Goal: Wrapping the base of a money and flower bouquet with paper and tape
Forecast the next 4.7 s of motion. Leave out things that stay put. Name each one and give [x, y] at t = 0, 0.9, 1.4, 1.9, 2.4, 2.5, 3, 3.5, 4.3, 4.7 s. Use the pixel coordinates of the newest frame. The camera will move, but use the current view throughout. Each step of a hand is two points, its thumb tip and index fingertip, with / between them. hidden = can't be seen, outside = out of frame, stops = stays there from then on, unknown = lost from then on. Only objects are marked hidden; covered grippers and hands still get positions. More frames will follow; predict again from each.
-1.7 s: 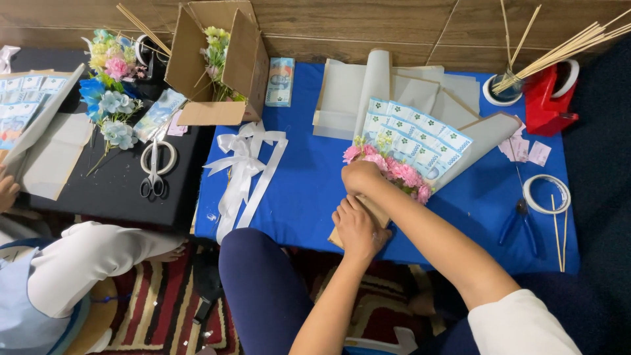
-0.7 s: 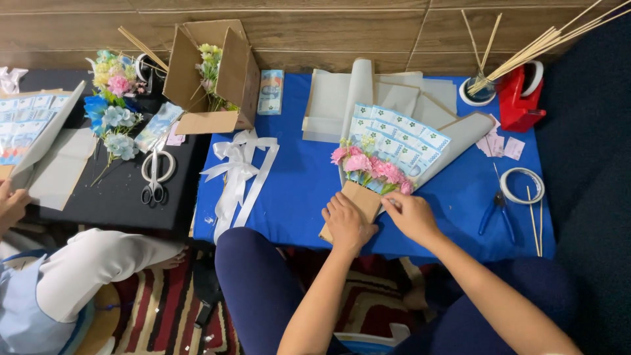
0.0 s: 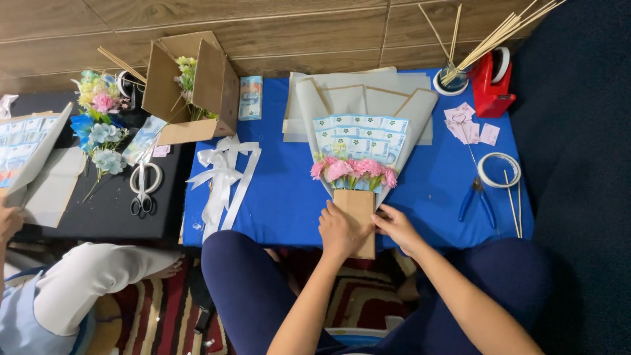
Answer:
left hand: [373, 225]/[328, 202] [328, 206]/[312, 197] [346, 111]/[337, 96] [352, 92]/[350, 90] [357, 92]/[357, 89] [358, 91]/[356, 86] [361, 105]/[360, 93] stops
right hand: [369, 214]/[378, 204] [377, 211]/[399, 201] [394, 109]/[396, 99] [374, 97]/[378, 94] [368, 96]/[372, 92] [368, 96]/[372, 92] [367, 94]/[370, 90] [426, 117]/[427, 111] [517, 90]/[517, 82] [503, 85]/[505, 88]

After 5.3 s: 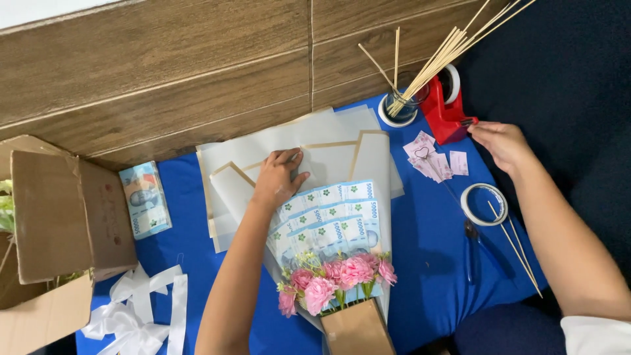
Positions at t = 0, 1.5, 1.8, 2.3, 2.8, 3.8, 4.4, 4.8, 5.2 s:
paper-wrapped money and flower bouquet: [327, 240] [336, 241] [338, 240] [338, 241] [338, 240] [338, 241] [327, 250] stops
piece of clear tape: [468, 127] [304, 149] [302, 147] [303, 148] [303, 148] [296, 152] hidden hidden hidden
left hand: [307, 174]/[302, 155] [304, 176]/[298, 159] [304, 175]/[298, 160] [304, 175]/[297, 161] [304, 176]/[296, 162] [306, 178]/[296, 159] [273, 194]/[247, 172] [303, 295]/[261, 295] [354, 344]/[316, 335]
right hand: [470, 129]/[470, 122] [309, 148]/[307, 133] [308, 148]/[313, 131] [308, 149]/[315, 132] [305, 150]/[315, 132] [307, 158]/[301, 155] [380, 224]/[381, 198] [391, 322]/[409, 283] outside/[385, 318]

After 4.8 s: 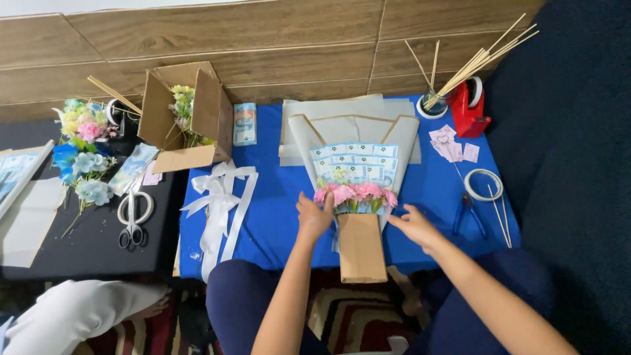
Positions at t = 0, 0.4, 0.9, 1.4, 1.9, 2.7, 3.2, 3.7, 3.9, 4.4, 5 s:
paper-wrapped money and flower bouquet: [355, 181] [354, 180] [353, 175] [354, 165] [351, 185] [352, 182] [354, 181] [350, 178] [353, 166] [363, 152] [366, 150]
left hand: [332, 197]/[303, 194] [357, 232]/[332, 230] [364, 241]/[332, 228] [364, 244]/[352, 230] [358, 231]/[346, 237] [338, 227]/[338, 231] [340, 238]/[337, 232] [337, 235]/[340, 234] [346, 225]/[338, 221] [355, 231]/[340, 213] [356, 233]/[341, 210]
right hand: [386, 214]/[406, 207] [367, 232]/[383, 227] [362, 244]/[371, 225] [364, 243]/[371, 221] [362, 234]/[369, 230] [363, 231]/[366, 232] [363, 236]/[368, 232] [355, 241]/[368, 227] [351, 242]/[372, 221] [355, 245]/[370, 212] [355, 246]/[372, 213]

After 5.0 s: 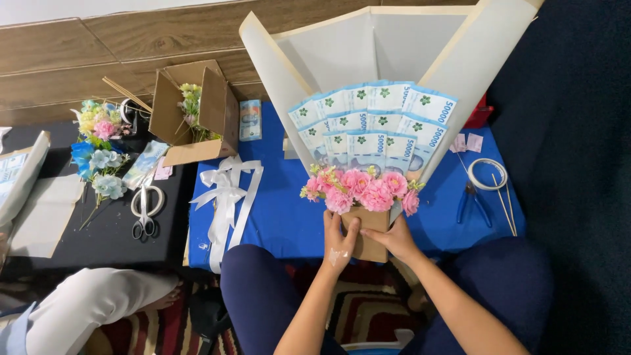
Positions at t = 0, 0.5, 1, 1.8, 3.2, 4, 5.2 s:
paper-wrapped money and flower bouquet: [368, 140] [363, 142] [359, 148] [361, 152] [358, 165] [358, 175] [361, 174]
left hand: [358, 219]/[343, 197] [370, 226]/[349, 196] [368, 236]/[345, 205] [373, 239]/[353, 209] [353, 219]/[343, 224] [356, 221]/[338, 227] [358, 240]/[345, 229]
right hand: [358, 233]/[374, 202] [355, 239]/[367, 203] [364, 243]/[370, 205] [365, 250]/[367, 212] [363, 228]/[366, 219] [363, 226]/[379, 226] [369, 244]/[381, 234]

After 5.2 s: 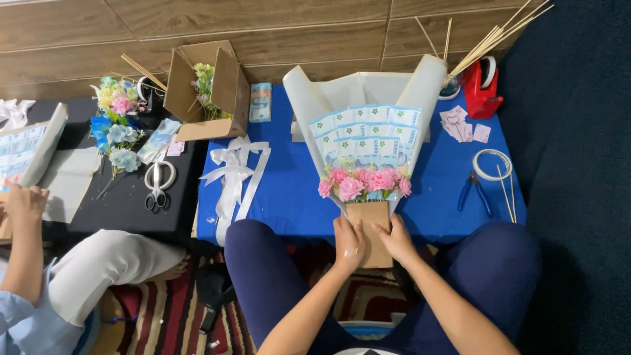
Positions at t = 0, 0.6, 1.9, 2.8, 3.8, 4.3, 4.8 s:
paper-wrapped money and flower bouquet: [365, 156] [367, 160] [365, 149] [378, 136] [399, 142] [378, 146] [363, 149]
left hand: [359, 218]/[346, 208] [359, 207]/[344, 200] [374, 206]/[358, 202] [371, 214]/[359, 194] [389, 219]/[378, 206] [378, 219]/[367, 212] [368, 214]/[352, 206]
right hand: [369, 224]/[382, 216] [372, 209]/[394, 205] [370, 210]/[383, 199] [385, 199]/[374, 203] [415, 205]/[396, 210] [401, 191]/[379, 197] [372, 214]/[369, 199]

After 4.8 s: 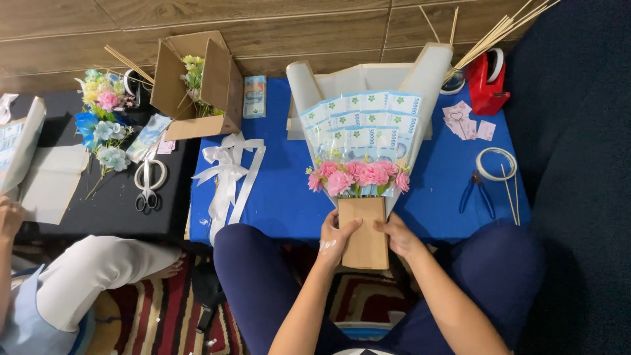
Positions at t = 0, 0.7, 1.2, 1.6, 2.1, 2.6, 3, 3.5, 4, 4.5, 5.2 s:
paper-wrapped money and flower bouquet: [362, 150] [363, 150] [365, 155] [364, 161] [363, 164] [362, 162] [362, 162] [366, 163] [363, 160] [364, 163] [364, 156]
left hand: [366, 220]/[349, 210] [367, 220]/[350, 212] [362, 214]/[338, 210] [363, 212]/[346, 214] [367, 218]/[345, 219] [368, 217]/[346, 216] [344, 198]/[315, 193] [357, 108]/[348, 95] [350, 96]/[355, 97] [356, 108]/[361, 100] [326, 209]/[340, 222]
right hand: [370, 219]/[368, 201] [361, 227]/[365, 204] [363, 217]/[369, 205] [364, 212]/[374, 214] [363, 217]/[379, 209] [365, 214]/[380, 207] [370, 218]/[392, 207] [369, 235]/[389, 230] [368, 238]/[390, 233] [370, 234]/[378, 231] [370, 221]/[373, 221]

